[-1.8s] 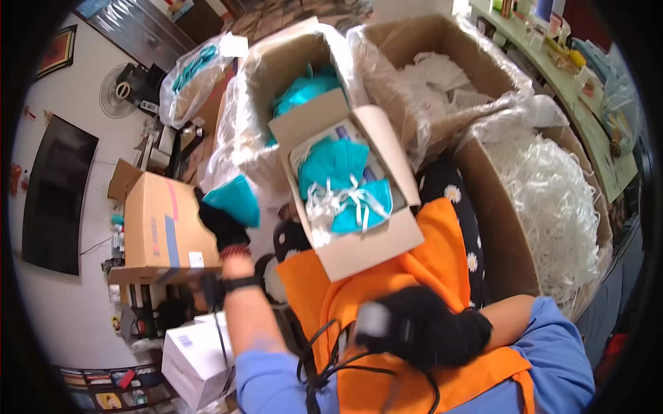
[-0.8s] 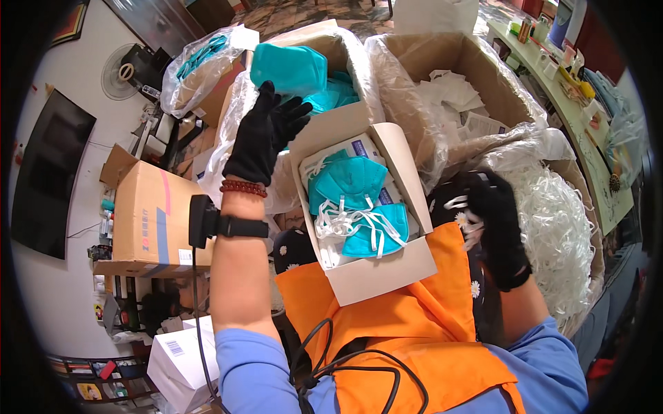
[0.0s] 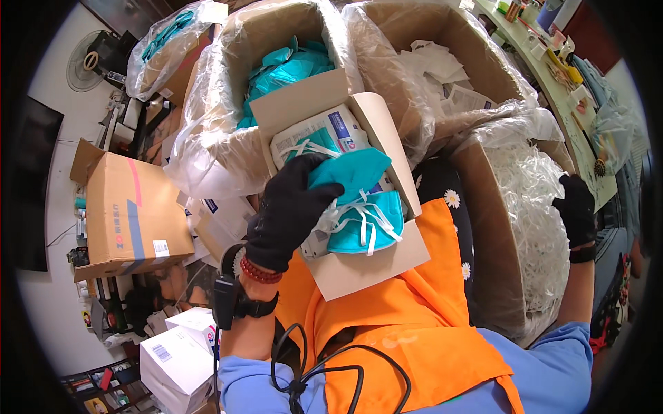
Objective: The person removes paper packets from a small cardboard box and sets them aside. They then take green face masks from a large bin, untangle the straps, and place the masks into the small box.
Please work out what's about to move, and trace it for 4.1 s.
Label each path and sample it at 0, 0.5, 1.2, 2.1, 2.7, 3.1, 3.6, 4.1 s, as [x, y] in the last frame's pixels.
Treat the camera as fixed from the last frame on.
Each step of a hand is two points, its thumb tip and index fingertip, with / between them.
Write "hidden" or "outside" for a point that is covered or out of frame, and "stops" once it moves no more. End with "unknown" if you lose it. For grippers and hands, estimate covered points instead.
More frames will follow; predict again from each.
stack of teal face masks: [350, 173] [358, 178] [252, 206] [357, 185] [352, 186] [362, 185] [370, 206] [388, 185]
left hand: [336, 189]/[322, 163] [336, 193]/[328, 180] [203, 205]/[257, 171] [328, 206]/[335, 191] [319, 187]/[334, 174] [349, 197]/[346, 185] [372, 214]/[369, 185] [369, 214]/[367, 178]
right hand: [559, 202]/[565, 182] [412, 211]/[408, 194] [415, 200]/[395, 164] [405, 208]/[407, 186] [411, 196]/[409, 185] [406, 194]/[407, 174] [376, 215]/[372, 173] [398, 180]/[397, 165]

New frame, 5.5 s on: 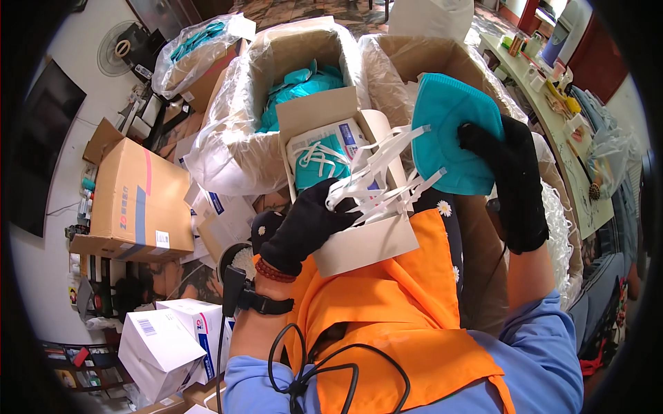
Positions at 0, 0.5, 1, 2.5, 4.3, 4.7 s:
stack of teal face masks: [454, 135] [470, 143] [442, 174] [412, 334] [420, 243] [431, 272]
left hand: [357, 216]/[351, 183] [315, 206]/[326, 196] [415, 223]/[412, 165] [385, 242]/[393, 232] [397, 280]/[402, 266] [386, 298]/[391, 284]
right hand: [465, 134]/[460, 128] [482, 140]/[477, 133] [449, 172]/[449, 157] [423, 343]/[366, 324] [414, 265]/[422, 217] [424, 274]/[420, 251]

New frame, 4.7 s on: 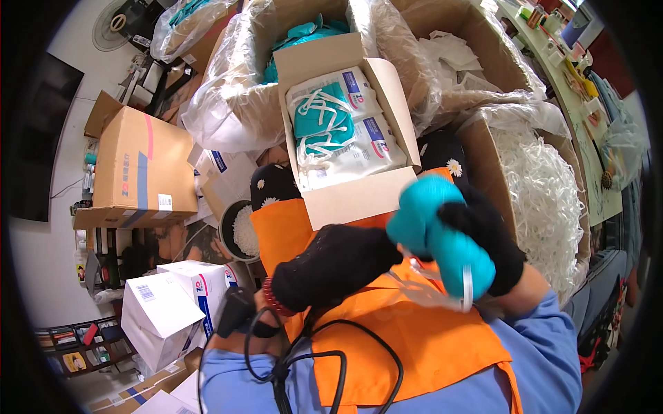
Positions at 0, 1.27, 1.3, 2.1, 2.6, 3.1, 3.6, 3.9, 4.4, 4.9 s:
stack of teal face masks: [437, 233] [409, 91] [414, 89] [460, 60] [458, 62] [463, 69] [487, 72] [502, 78] [501, 76] [415, 287]
left hand: [387, 259]/[393, 244] [326, 170]/[354, 162] [339, 169]/[366, 168] [396, 189]/[413, 206] [407, 208]/[417, 215] [402, 187]/[416, 205] [371, 184]/[380, 199] [366, 202]/[374, 218] [310, 188]/[318, 191] [360, 194]/[365, 191]
right hand: [429, 233]/[426, 207] [435, 114]/[412, 59] [436, 109]/[415, 53] [449, 57]/[451, 28] [451, 68]/[457, 37] [452, 78]/[465, 41] [482, 89]/[491, 41] [512, 64]/[498, 51] [513, 72]/[500, 62] [438, 261]/[400, 231]

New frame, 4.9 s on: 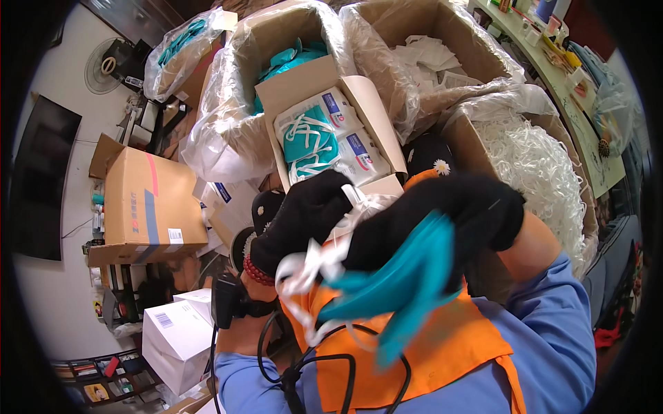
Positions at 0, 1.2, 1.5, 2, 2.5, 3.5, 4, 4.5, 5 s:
stack of teal face masks: [404, 285] [491, 246] [526, 162] [491, 153] [441, 149] [390, 239] [364, 241] [349, 244] [247, 179]
small gray snips: hidden hidden hidden hidden hidden hidden hidden [343, 202] [318, 274]
left hand: [345, 206]/[349, 203] [321, 302]/[317, 301] [239, 262]/[241, 257] [225, 238]/[219, 240] [377, 189]/[389, 187] [376, 238]/[383, 206] [367, 187]/[351, 198] [342, 177]/[348, 155] [220, 129]/[229, 140]
right hand: [418, 256]/[380, 234] [495, 244]/[472, 232] [512, 183]/[510, 142] [506, 152]/[496, 126] [467, 139]/[444, 128] [401, 239]/[398, 218] [393, 232]/[394, 209] [332, 223]/[332, 207] [300, 302]/[310, 292]

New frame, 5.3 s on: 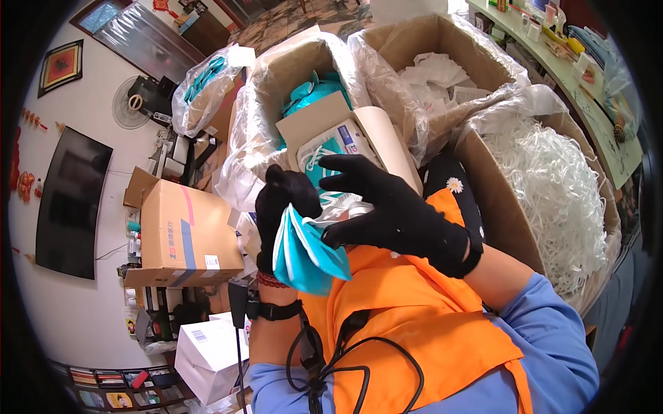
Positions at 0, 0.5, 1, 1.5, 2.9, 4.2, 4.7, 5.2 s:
stack of teal face masks: [309, 254] [328, 237] [359, 224] [377, 171] [329, 232] [326, 147] [306, 100] [306, 100]
teal masks with white straps: [324, 168] [324, 168] [324, 168] [324, 168] [324, 168] [324, 168] [339, 176] [364, 192]
small gray snips: hidden hidden hidden hidden [357, 214] [442, 164] hidden hidden
left hand: [275, 175]/[294, 197] [310, 191]/[326, 192] [342, 216]/[343, 207] [381, 276]/[377, 267] [338, 184]/[339, 167] [299, 138]/[307, 131] [337, 175]/[322, 145] [359, 219]/[355, 178]
right hand: [334, 243]/[326, 166] [347, 231]/[350, 199] [358, 208]/[358, 204] [394, 159]/[391, 159] [331, 220]/[327, 230] [409, 168]/[406, 165] [597, 93]/[602, 83] [588, 147]/[594, 144]

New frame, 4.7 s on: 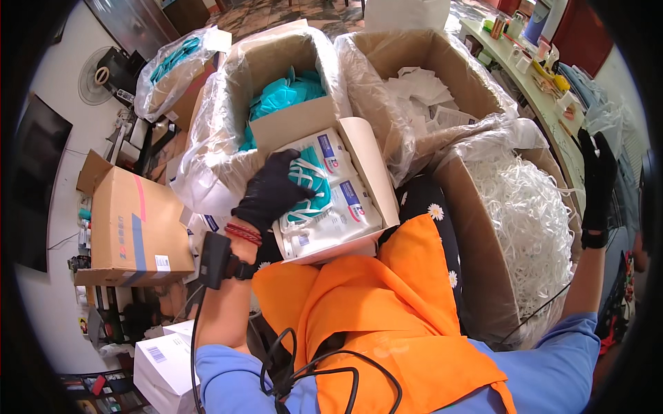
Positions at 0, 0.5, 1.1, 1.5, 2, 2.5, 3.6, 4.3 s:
teal masks with white straps: [309, 190] [331, 210] [322, 227] [338, 247] [325, 242] [337, 252] [332, 229] [332, 229]
small open cardboard box: [329, 188] [329, 188] [329, 188] [331, 210] [326, 213] stops
white paper mask packet: [321, 155] [321, 155] [321, 155] [321, 155] [321, 155] [329, 174] [309, 180] [316, 192]
left hand: [309, 190]/[295, 155] [330, 241]/[329, 195] [359, 265]/[356, 239] [387, 282]/[374, 282] [359, 280]/[366, 256] [301, 199]/[319, 169] [301, 182]/[303, 181] [298, 165]/[300, 156]
right hand: [587, 141]/[593, 132] [564, 184]/[570, 182] [524, 176]/[527, 158] [385, 225]/[378, 205] [361, 240]/[343, 216] [367, 245]/[351, 235] [316, 183]/[317, 176] [316, 234]/[315, 227]

